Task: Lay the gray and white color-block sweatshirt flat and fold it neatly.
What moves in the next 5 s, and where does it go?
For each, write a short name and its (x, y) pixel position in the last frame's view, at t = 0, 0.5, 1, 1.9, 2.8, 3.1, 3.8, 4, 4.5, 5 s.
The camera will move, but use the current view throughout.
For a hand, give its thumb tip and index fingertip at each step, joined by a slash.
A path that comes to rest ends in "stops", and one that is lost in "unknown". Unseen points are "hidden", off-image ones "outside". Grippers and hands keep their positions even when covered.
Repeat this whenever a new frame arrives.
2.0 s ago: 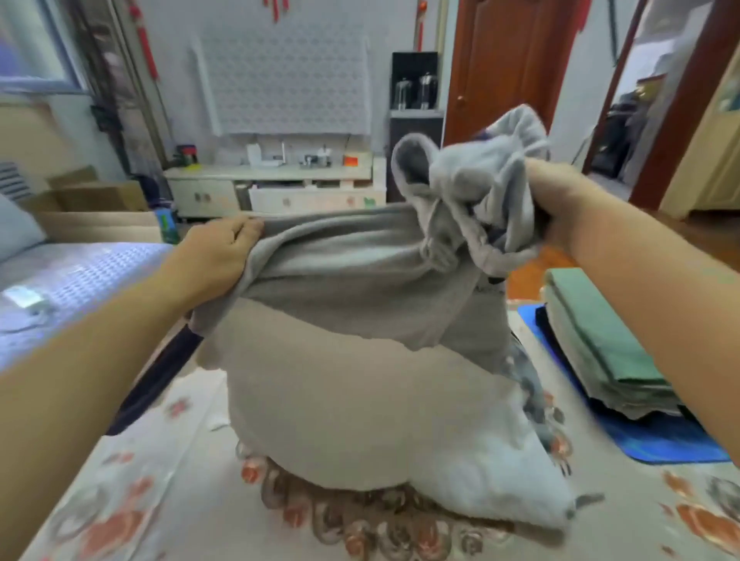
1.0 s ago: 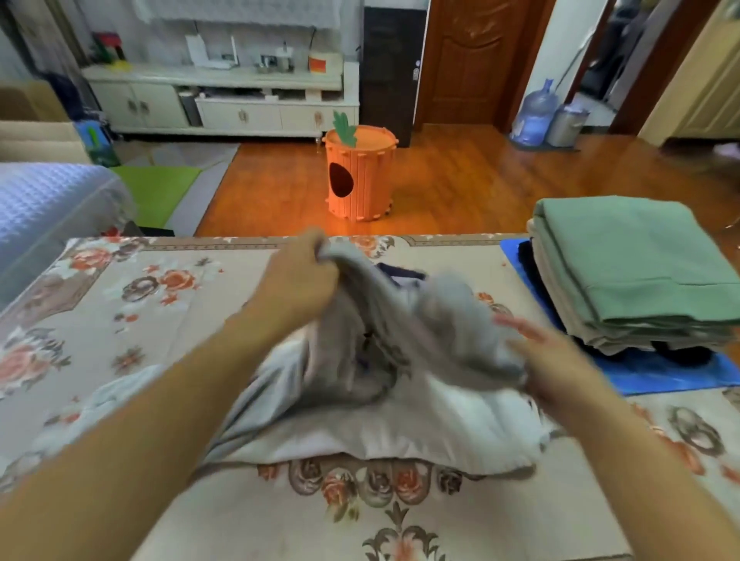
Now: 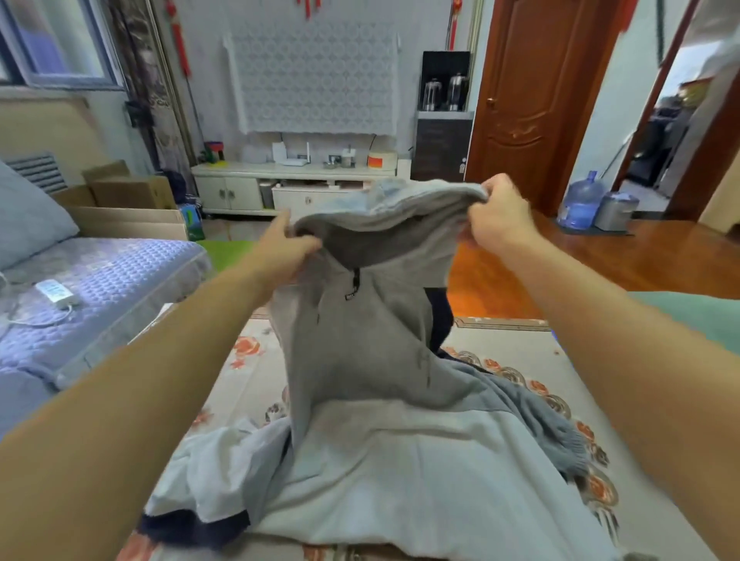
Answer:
gray and white hooded sweatshirt: (382, 399) (386, 430) (367, 430) (382, 430) (365, 455) (366, 476) (362, 502) (377, 501) (366, 480) (388, 502)
left hand: (317, 242)/(305, 222) (255, 510)/(244, 461) (202, 346)/(167, 311) (305, 432)/(295, 410) outside outside outside outside outside outside
right hand: (472, 208)/(472, 197) (518, 458)/(540, 430) (529, 443)/(539, 423) (573, 524)/(575, 485) outside outside outside outside (572, 480)/(573, 463) (677, 375)/(705, 345)

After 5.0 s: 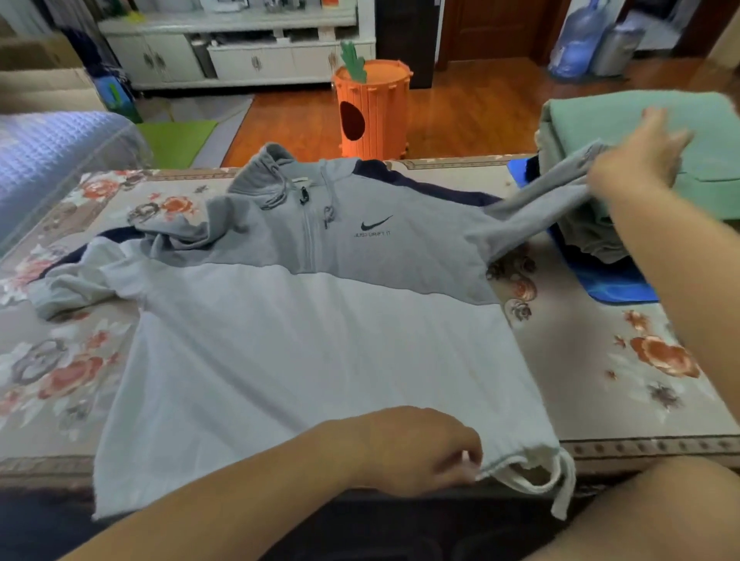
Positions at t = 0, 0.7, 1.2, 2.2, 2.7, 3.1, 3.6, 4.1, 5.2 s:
gray and white hooded sweatshirt: (306, 307) (294, 275) (263, 256) (308, 266) (323, 258) (324, 259) (303, 257) (280, 253) (300, 261)
left hand: (480, 466)/(479, 454) (74, 267)/(40, 283) outside (252, 214)/(246, 198) (282, 195)/(277, 180) (262, 187)/(252, 191) (209, 195)/(203, 189) outside (28, 405)/(14, 419)
right hand: (611, 155)/(651, 116) (250, 231)/(259, 211) (239, 233)/(264, 212) (349, 158)/(369, 167) (377, 145)/(385, 144) (391, 170)/(398, 175) (307, 222)/(313, 215) (220, 212)/(229, 193) (489, 404)/(501, 410)

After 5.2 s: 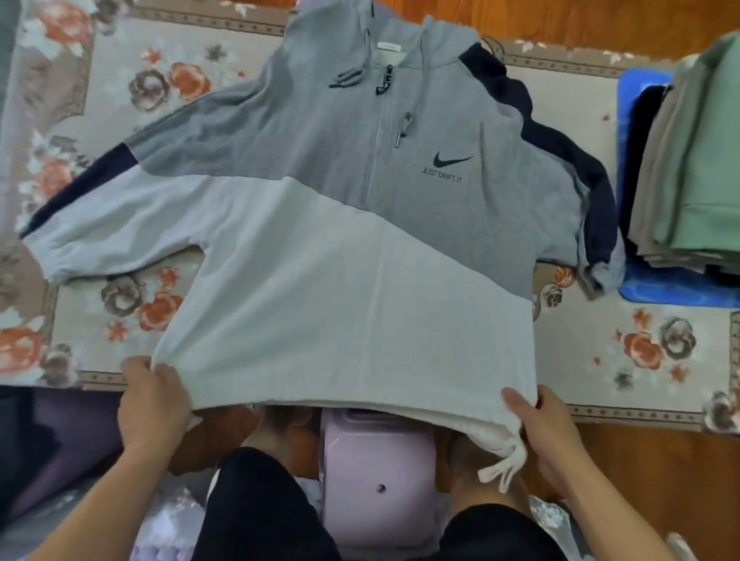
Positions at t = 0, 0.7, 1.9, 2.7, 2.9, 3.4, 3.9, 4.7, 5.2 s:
gray and white hooded sweatshirt: (364, 231) (368, 224) (406, 214) (365, 222) (367, 226) (389, 206) (387, 208) (363, 183) (356, 159)
left hand: (163, 367)/(153, 373) (227, 384)/(216, 389) (538, 195)/(542, 157) (391, 187)/(388, 187) (391, 202)/(389, 198) (416, 193)/(415, 163) (419, 197)/(413, 182) (294, 121)/(278, 90) (294, 117)/(279, 86)
right hand: (505, 393)/(510, 391) (518, 372)/(539, 358) outside (431, 189)/(437, 184) (434, 245)/(450, 186) outside (614, 220)/(613, 211) outside outside

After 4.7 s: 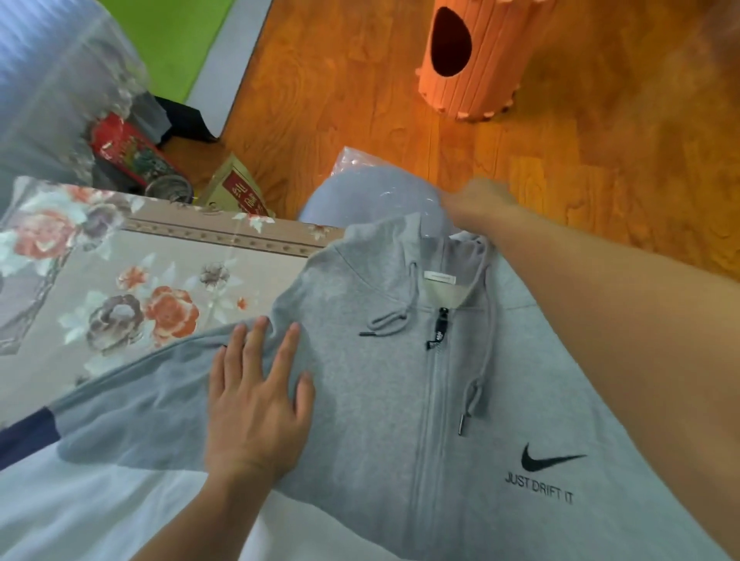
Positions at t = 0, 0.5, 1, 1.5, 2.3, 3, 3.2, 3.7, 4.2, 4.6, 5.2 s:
gray and white hooded sweatshirt: (399, 474) (394, 483) (400, 539) outside outside outside outside outside outside outside outside
left hand: (303, 375)/(288, 326) (304, 374)/(289, 324) (301, 388)/(291, 362) (364, 318)/(348, 299) (315, 541)/(321, 444) (381, 464)/(368, 442) (419, 366)/(415, 376) (381, 313)/(366, 312) (277, 443)/(321, 412) (288, 481)/(301, 488) (331, 489)/(334, 445)
right hand: (438, 193)/(457, 212) (416, 162)/(399, 145) (510, 396)/(502, 331) (603, 244)/(585, 229) outside (547, 429)/(521, 415) (609, 329)/(611, 347) (617, 344)/(589, 333) (643, 509)/(634, 471) (585, 553)/outside (558, 518)/(547, 495)

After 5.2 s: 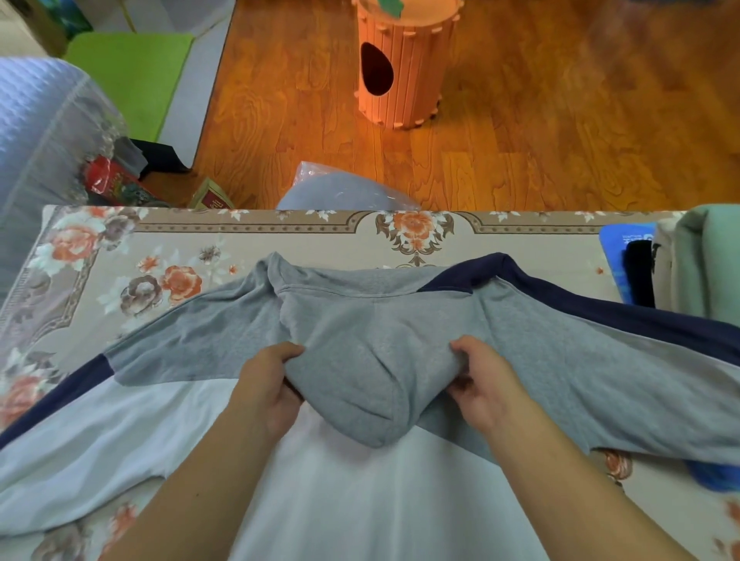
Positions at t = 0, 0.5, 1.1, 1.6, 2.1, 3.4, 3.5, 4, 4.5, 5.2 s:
gray and white hooded sweatshirt: (376, 422) (382, 433) (379, 425) (378, 421) (378, 425) (366, 408) (365, 409) (368, 412) (370, 425) (375, 433)
left hand: (307, 354)/(308, 341) (299, 317)/(300, 326) (306, 318)/(302, 313) (317, 324)/(311, 301) (303, 305)/(307, 318) (357, 303)/(348, 268) (357, 302)/(348, 269) (360, 345)/(349, 305) (365, 406)/(345, 357) (348, 412)/(331, 414)
right hand: (445, 344)/(442, 339) (467, 311)/(468, 323) (458, 330)/(469, 310) (445, 315)/(448, 313) (451, 312)/(455, 316) (473, 258)/(497, 249) (485, 252)/(501, 237) (427, 293)/(440, 263) (412, 388)/(417, 347) (455, 360)/(471, 324)

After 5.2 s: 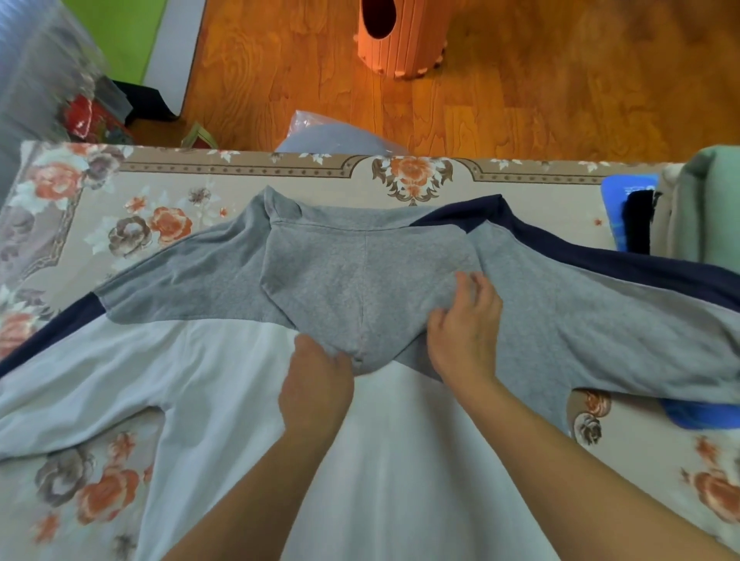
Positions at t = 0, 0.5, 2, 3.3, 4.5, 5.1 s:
gray and white hooded sweatshirt: (364, 370) (388, 369) (361, 378) (360, 378) (268, 388) (254, 377)
left hand: (338, 351)/(321, 353) (400, 352)/(395, 305) (393, 371)/(401, 394) (414, 394)/(420, 374) outside outside
right hand: (446, 303)/(463, 267) (482, 310)/(488, 272) (516, 396)/(508, 351) (496, 325)/(482, 281) (194, 350)/(189, 304) (149, 298)/(161, 258)

